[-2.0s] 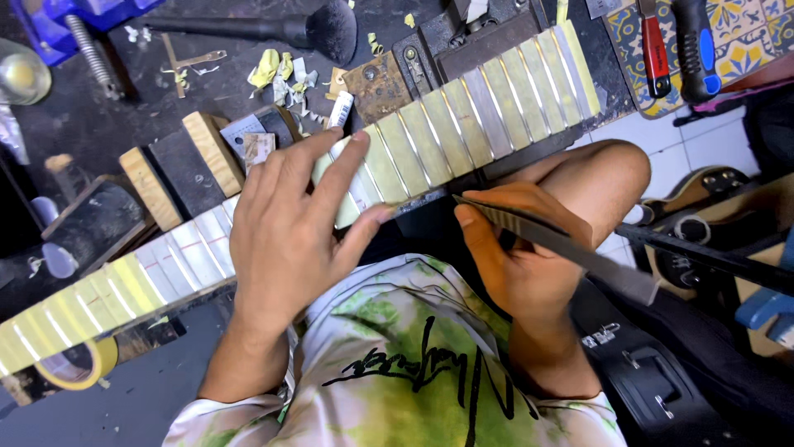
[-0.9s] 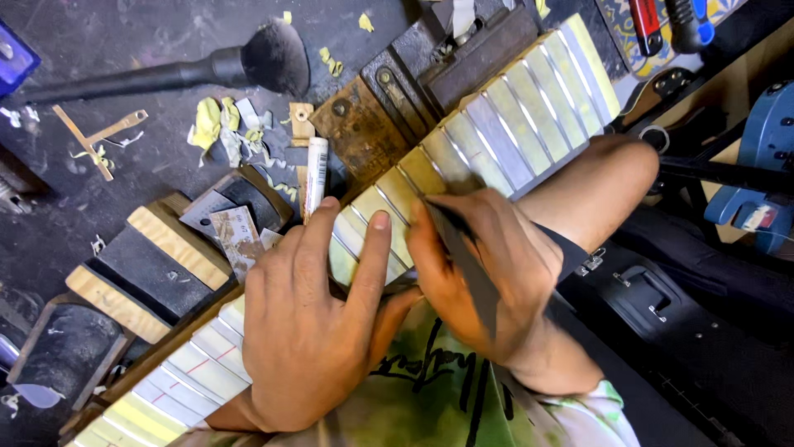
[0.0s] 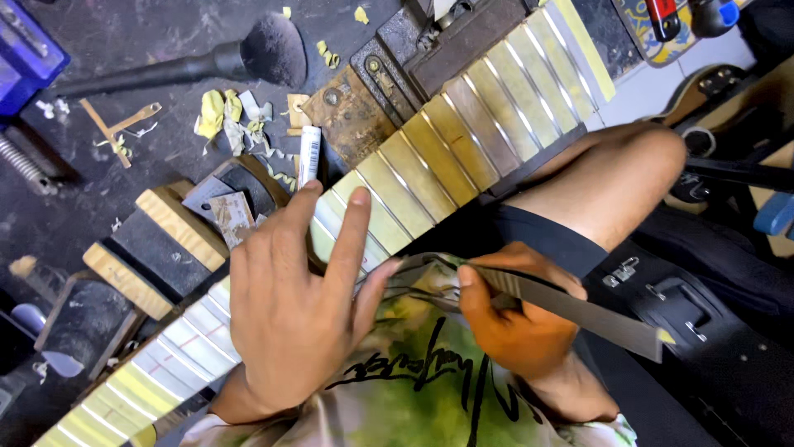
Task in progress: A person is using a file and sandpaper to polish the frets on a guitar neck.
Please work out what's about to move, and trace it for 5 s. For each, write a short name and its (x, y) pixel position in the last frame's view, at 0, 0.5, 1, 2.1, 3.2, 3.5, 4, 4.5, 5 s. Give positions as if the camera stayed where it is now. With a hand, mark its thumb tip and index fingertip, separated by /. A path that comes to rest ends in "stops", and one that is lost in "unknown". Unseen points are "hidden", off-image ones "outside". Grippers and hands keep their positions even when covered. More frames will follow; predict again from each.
dark file with sandpaper strip: (564, 307) (609, 301) (621, 300) (606, 240) (393, 83) (588, 243) (402, 143) (504, 235) (586, 270)
left hand: (397, 258)/(361, 196) (404, 254)/(366, 195) (404, 253)/(365, 198) (400, 250)/(364, 189) (398, 251)/(362, 193) (395, 251)/(365, 194) (375, 243)/(363, 196) (379, 247)/(364, 193) (356, 238)/(361, 195)
right hand: (466, 267)/(473, 269) (500, 272)/(501, 268) (514, 266)/(513, 272) (480, 207)/(483, 207) (388, 107)/(427, 139) (530, 244)/(505, 167) (396, 125)/(410, 133) (427, 166)/(428, 163) (471, 224)/(484, 242)

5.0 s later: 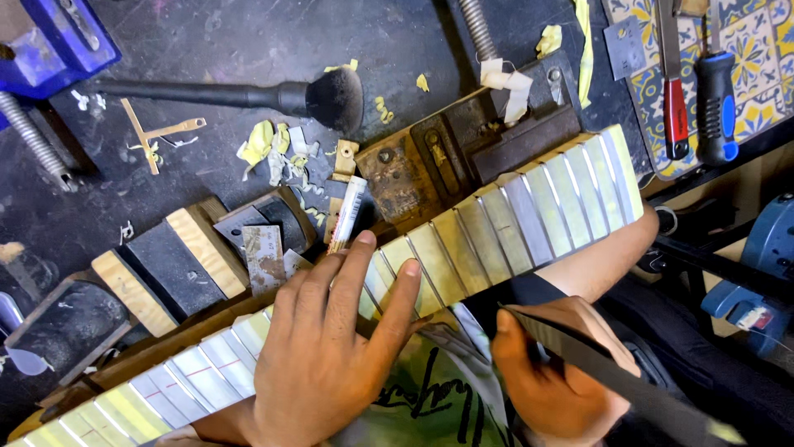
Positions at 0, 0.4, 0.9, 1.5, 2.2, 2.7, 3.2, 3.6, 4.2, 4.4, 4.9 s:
dark file with sandpaper strip: (610, 375) (567, 365) (564, 390) (463, 233) (528, 367) (532, 433) (589, 445) outside (628, 412) (614, 394) outside
left hand: (396, 300)/(413, 265) (393, 305)/(414, 265) (414, 313)/(412, 267) (409, 320)/(407, 275) (422, 337)/(401, 276) (410, 412)/(401, 379) outside (49, 28)/outside outside (126, 420)/(142, 388) outside/(404, 419)
right hand: (509, 309)/(513, 322) (477, 292)/(474, 297) (477, 316)/(480, 311) (431, 215)/(453, 243) (476, 303)/(495, 331) (442, 382)/(442, 360) (476, 384)/(479, 380) (526, 382)/(525, 375) (554, 357)/(552, 355) (542, 344)/(541, 342) (435, 397)/(439, 402)

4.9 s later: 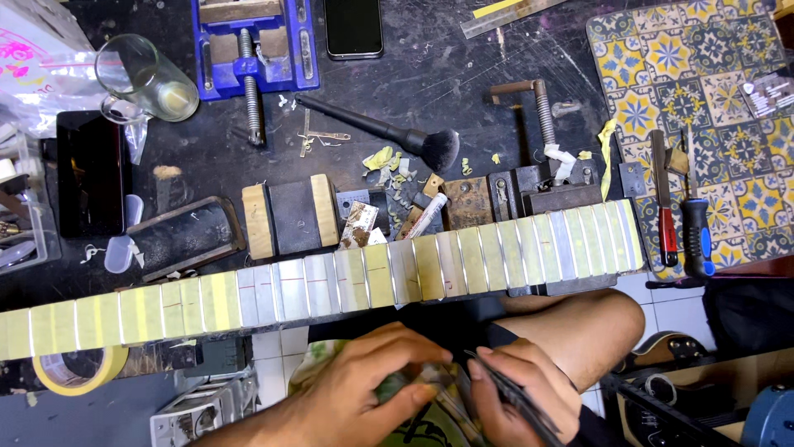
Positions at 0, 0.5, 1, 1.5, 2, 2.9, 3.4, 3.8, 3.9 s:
dark file with sandpaper strip: (515, 397) (414, 392) (418, 384) (503, 382) (480, 413) (538, 327) (505, 412) (510, 426) (507, 427)
small green polishing compound block: (397, 384) (379, 370) (382, 363) (398, 365) (404, 385) (436, 343) (465, 371) (467, 384) (467, 385)
left hand: (431, 386)/(446, 356) (406, 374)/(428, 333) (403, 370)/(428, 333) (420, 360)/(444, 352) (433, 374)/(455, 374) (455, 343)/(459, 335) (465, 367)/(461, 365) (462, 392)/(461, 381) (454, 394)/(462, 382)
right hand: (473, 348)/(477, 351) (430, 363)/(438, 344) (430, 376)/(448, 341) (482, 378)/(466, 342) (452, 378)/(452, 366) (492, 335)/(482, 321) (470, 378)/(488, 367) (485, 397)/(488, 397) (476, 392)/(485, 400)

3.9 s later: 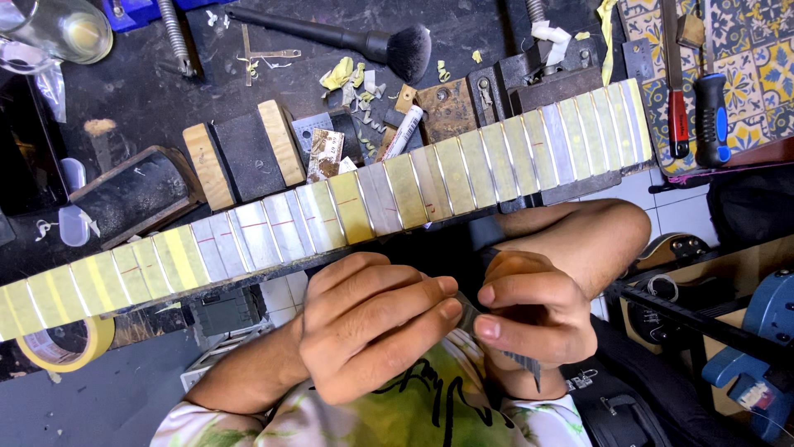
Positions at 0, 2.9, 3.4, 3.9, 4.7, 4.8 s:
dark file with sandpaper strip: (509, 348) (625, 320) (625, 316) (633, 317) (571, 266) (562, 263)
left hand: (444, 323)/(452, 308) (530, 342)/(546, 337) unknown
right hand: (473, 316)/(483, 323) (572, 300)/(573, 286) (570, 293)/(568, 274) (545, 317)/(567, 272) (496, 206)/(502, 213) (490, 205)/(497, 210)

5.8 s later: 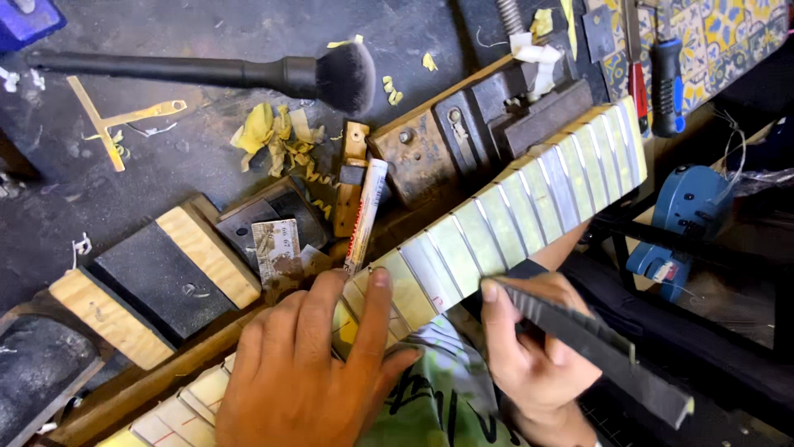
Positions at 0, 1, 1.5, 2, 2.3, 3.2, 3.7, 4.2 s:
dark file with sandpaper strip: (589, 343) (522, 360) (494, 337) (522, 247) (545, 328) (532, 325) (499, 273) (435, 290)
left hand: (424, 349)/(377, 276) (423, 345)/(378, 275) (421, 349)/(379, 275) (415, 351)/(379, 278) (419, 347)/(377, 270) (418, 344)/(377, 270) (413, 341)/(376, 271) (403, 347)/(378, 269)
right hand: (485, 282)/(495, 301) (473, 271)/(492, 275) (451, 278)/(478, 266) (455, 237)/(467, 231) (474, 264)/(484, 271) (487, 253)/(486, 261) (470, 229)/(476, 246) (452, 244)/(464, 246)

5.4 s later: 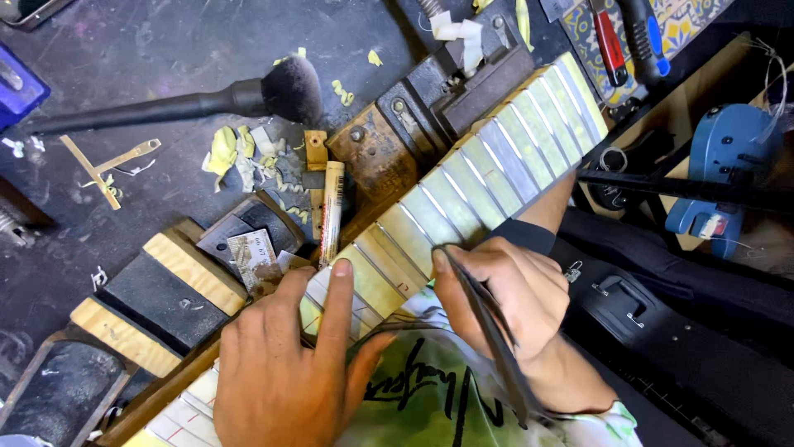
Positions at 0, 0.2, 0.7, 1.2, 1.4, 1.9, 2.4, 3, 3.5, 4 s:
dark file with sandpaper strip: (490, 333) (500, 340) (494, 313) (446, 266) (467, 299) (477, 308) (514, 337) (515, 346) (502, 334) (512, 311)
left hand: (394, 331)/(341, 263) (395, 331)/(344, 265) (402, 333)/(341, 264) (384, 329)/(333, 262) (377, 331)/(329, 266) (376, 325)/(330, 263) (376, 328)/(334, 257) stops
right hand: (445, 255)/(451, 263) (449, 276)/(453, 276) (433, 258)/(445, 264) (413, 229)/(430, 238) (426, 241)/(437, 248) (429, 244)/(441, 253) (452, 273)/(460, 269) (469, 262)/(474, 267) (447, 265)/(456, 260) (437, 251)/(447, 249)

